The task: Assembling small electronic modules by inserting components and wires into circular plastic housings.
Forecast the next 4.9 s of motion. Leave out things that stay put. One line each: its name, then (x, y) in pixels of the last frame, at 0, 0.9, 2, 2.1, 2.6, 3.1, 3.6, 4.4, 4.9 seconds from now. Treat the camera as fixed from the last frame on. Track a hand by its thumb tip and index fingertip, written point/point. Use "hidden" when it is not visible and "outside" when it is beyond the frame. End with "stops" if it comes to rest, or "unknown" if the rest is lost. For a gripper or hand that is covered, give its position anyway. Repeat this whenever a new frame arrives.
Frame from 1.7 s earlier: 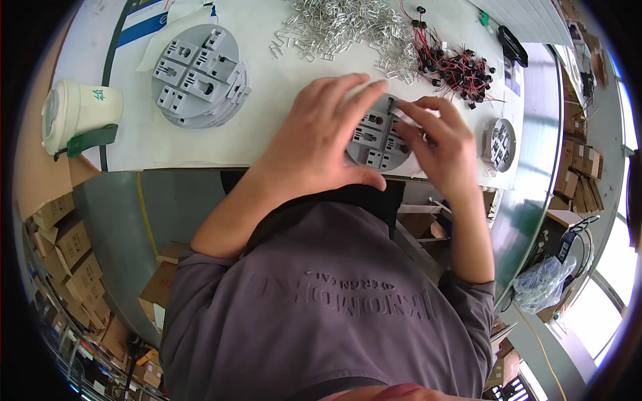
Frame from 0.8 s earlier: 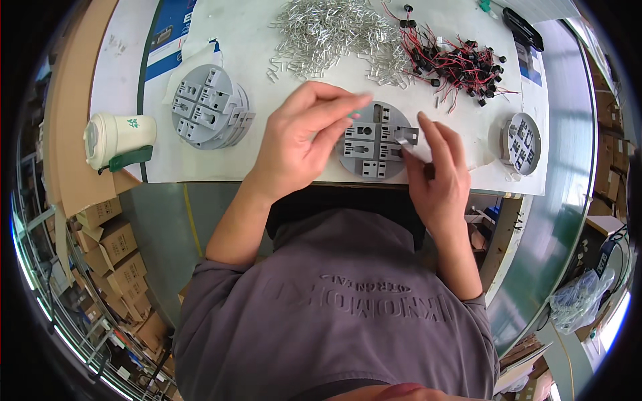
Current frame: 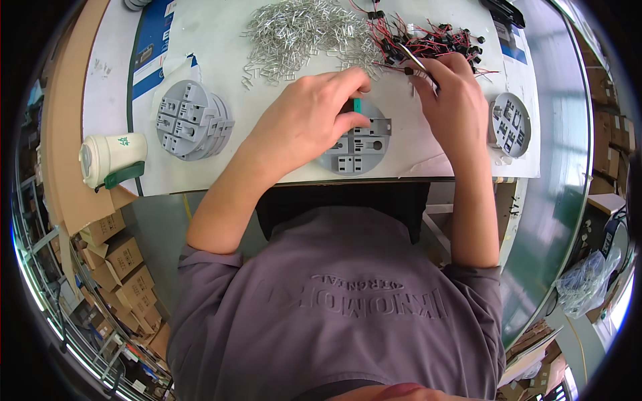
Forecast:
gray round plastic housing: (353, 136) (350, 128) (358, 128) (360, 128) (355, 131) (356, 131) (356, 131) (359, 123) (372, 122)
small screwdriver: (421, 67) (426, 130) (457, 158) (453, 144) (400, 152) (404, 151) (414, 143) (437, 126) (459, 137)
green plug: (356, 105) (356, 99) (365, 102) (369, 103) (364, 100) (360, 99) (361, 100) (367, 95) hidden
black component with red wires: (409, 71) (386, 133) (368, 143) (368, 150) (366, 141) (378, 139) (377, 136) hidden hidden
left hand: (358, 127)/(363, 96) (346, 145)/(348, 139) (365, 155)/(368, 80) (366, 157)/(376, 79) (368, 166)/(372, 83) (359, 143)/(351, 136) (358, 140)/(354, 133) (368, 152)/(360, 89) (374, 155)/(381, 92)
right hand: (428, 85)/(424, 66) (392, 138)/(391, 123) (430, 145)/(417, 148) (430, 132)/(433, 146) (371, 152)/(363, 133) (397, 150)/(384, 134) (397, 153)/(395, 151) (434, 88)/(410, 138) (478, 99)/(442, 138)

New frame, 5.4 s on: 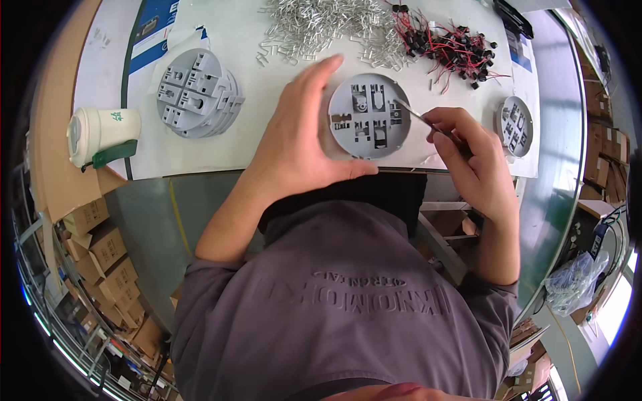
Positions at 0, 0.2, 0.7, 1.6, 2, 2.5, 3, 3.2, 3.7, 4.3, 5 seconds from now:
gray round plastic housing: (369, 116) (378, 114) (368, 111) (350, 113) (345, 114) (386, 112) (552, 137) (536, 133) (544, 161) (550, 196) (550, 196)
gray round plastic housing: (515, 126) (515, 126) (515, 126) (515, 126) (515, 126) (515, 126) (515, 126) (504, 126) (519, 150) (540, 195) (540, 195)
gray round plastic housing: (191, 89) (191, 89) (191, 89) (191, 89) (191, 89) (191, 89) (191, 89) (191, 89) (179, 89) (369, 126) (388, 122)
small screwdriver: (435, 128) (406, 131) (391, 129) (385, 125) (390, 126) (355, 151) (524, 155) (529, 156) (490, 104) (396, 30) (435, 65)
left hand: (367, 163)/(357, 79) (372, 159)/(373, 74) (364, 158)/(379, 69) (383, 166)/(376, 71) (381, 164)/(379, 70) (336, 138)/(335, 86) (320, 107)/(326, 87) (310, 128)/(310, 97) (205, 114)/(170, 50) (340, 143)/(338, 88) (380, 157)/(378, 118)
right hand: (442, 138)/(427, 111) (431, 141)/(408, 121) (414, 137)/(388, 118) (413, 144)/(395, 136) (423, 143)/(403, 133) (373, 152)/(367, 126) (503, 149)/(523, 131) (510, 148)/(538, 116) (531, 93)/(537, 86) (379, 51)/(376, 45) (419, 84)/(419, 87)

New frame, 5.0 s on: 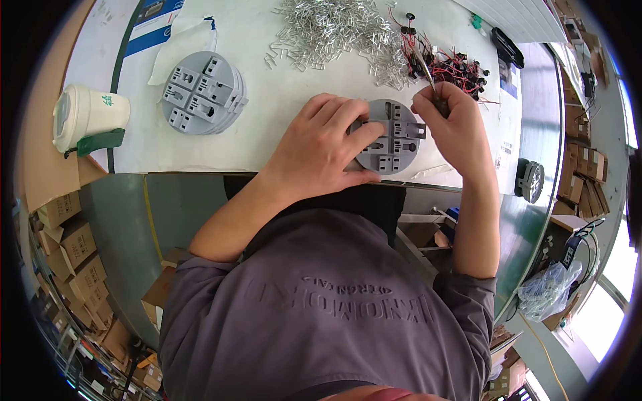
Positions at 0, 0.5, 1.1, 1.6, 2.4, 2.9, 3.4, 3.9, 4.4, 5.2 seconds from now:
small screwdriver: (433, 87) (424, 89) (448, 107) (426, 139) (420, 163) (389, 165) (479, 101) (485, 142) (459, 161) (449, 166)
green plug: hidden hidden hidden hidden (362, 108) (398, 115) stops
black component with red wires: hidden hidden hidden hidden hidden hidden (461, 107) (466, 132) (418, 150) (415, 167)
left hand: (372, 170)/(376, 132) (378, 169)/(377, 131) (377, 170)/(377, 131) (361, 168)/(369, 124) (355, 128)/(371, 102) (382, 120)/(404, 108) (374, 128)/(401, 113) (393, 124)/(419, 98) (403, 156)/(410, 142) (396, 173)/(399, 168)
right hand: (417, 103)/(415, 106) (409, 103)/(412, 107) (417, 120)/(423, 117) (410, 134)/(406, 120) (411, 152)/(413, 126) (395, 154)/(396, 130) (468, 108)/(470, 100) (458, 141)/(467, 134) (407, 161)/(420, 150) (408, 174)/(415, 158)

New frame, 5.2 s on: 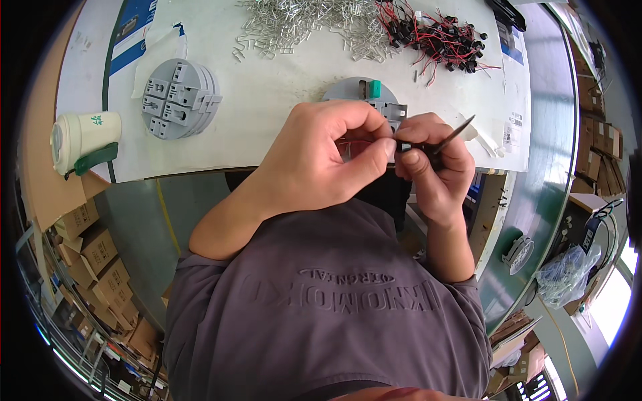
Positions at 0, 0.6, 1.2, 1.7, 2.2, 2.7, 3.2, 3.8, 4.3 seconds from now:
gray round plastic housing: (361, 114) (365, 119) (371, 118) (385, 118) (361, 113) (367, 113) (368, 114) (367, 115) (374, 115)
small screwdriver: (443, 143) (393, 132) (392, 162) (482, 111) (414, 123) (369, 124) (369, 125) (359, 122) (367, 121)
black component with red wires: (402, 146) (394, 137) (388, 131) hidden hidden hidden hidden hidden hidden
left hand: (380, 155)/(382, 150) (359, 128)/(358, 125) (363, 155)/(365, 113) (363, 147)/(384, 90) (354, 160)/(352, 72) (358, 160)/(356, 67) (361, 162)/(358, 68) stops
right hand: (396, 155)/(403, 136) (410, 141)/(399, 128) (404, 146)/(394, 123) (451, 113)/(442, 89) (426, 140)/(409, 104) (402, 141)/(369, 117) (400, 142)/(369, 117) (402, 139)/(372, 116) (407, 147)/(384, 121)

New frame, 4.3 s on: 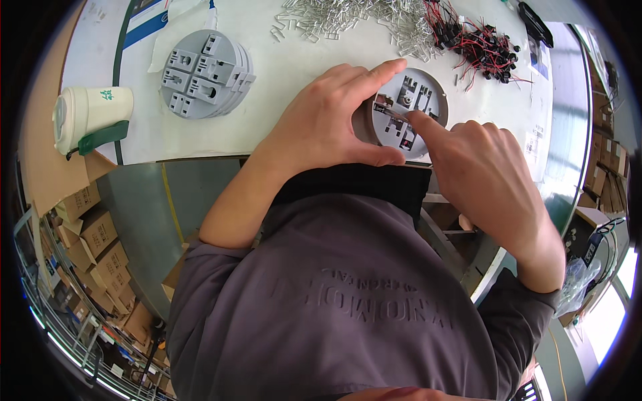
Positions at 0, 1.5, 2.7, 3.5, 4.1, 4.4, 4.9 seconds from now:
gray round plastic housing: (408, 113) (528, 127) stops
gray round plastic housing: (203, 73) (194, 75) (406, 118) (402, 118) (394, 117) (403, 120) (401, 122)
small screwdriver: (405, 119) (446, 41) (457, 70) (454, 134) (427, 146) (419, 145) (494, 77)
green plug: hidden (330, 95) hidden hidden (370, 87) (408, 88) hidden
left hand: (399, 165)/(402, 66) (203, 113)/(174, 38) (402, 159)/(404, 86) (399, 160)/(398, 80) (381, 106)/(377, 74) (410, 105)/(418, 84) (407, 109)/(409, 91)
right hand: (443, 149)/(422, 121) (432, 65)/(432, 57) (431, 100)/(434, 81) (432, 126)/(434, 104) (414, 142)/(421, 111) (409, 142)/(417, 111) (483, 90)/(490, 77)

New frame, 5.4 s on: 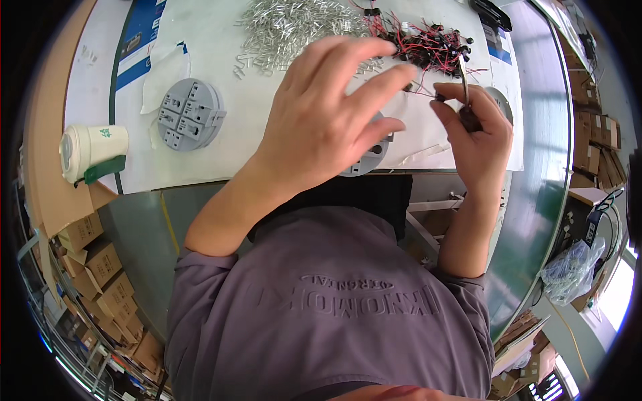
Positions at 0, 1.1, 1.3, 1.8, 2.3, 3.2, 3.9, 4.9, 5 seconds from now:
gray round plastic housing: (359, 143) (359, 143) (359, 143) (359, 143) (356, 136) (361, 142) (358, 116) (360, 121) (360, 121)
small screwdriver: (466, 100) (435, 132) (439, 133) (449, 153) (411, 153) (378, 180) (382, 127) (369, 134) (369, 134)
black component with red wires: (439, 97) (393, 141) (394, 133) (406, 147) (385, 150) hidden hidden hidden hidden
black component with red wires: (407, 87) (183, 63) stops
left hand: (391, 110)/(398, 72) (365, 134)/(361, 129) (368, 141)/(368, 136) (379, 152)/(385, 142) (354, 148)/(350, 144) (354, 168)/(362, 101) (348, 164)/(345, 83) (349, 162)/(350, 81) (349, 162)/(350, 82)
right hand: (443, 106)/(444, 90) (391, 143)/(393, 115) (393, 146)/(395, 120) (397, 156)/(402, 133) (392, 156)/(390, 147) (395, 169)/(380, 151) (409, 152)/(383, 124) (392, 142)/(361, 131) (392, 142)/(361, 131)

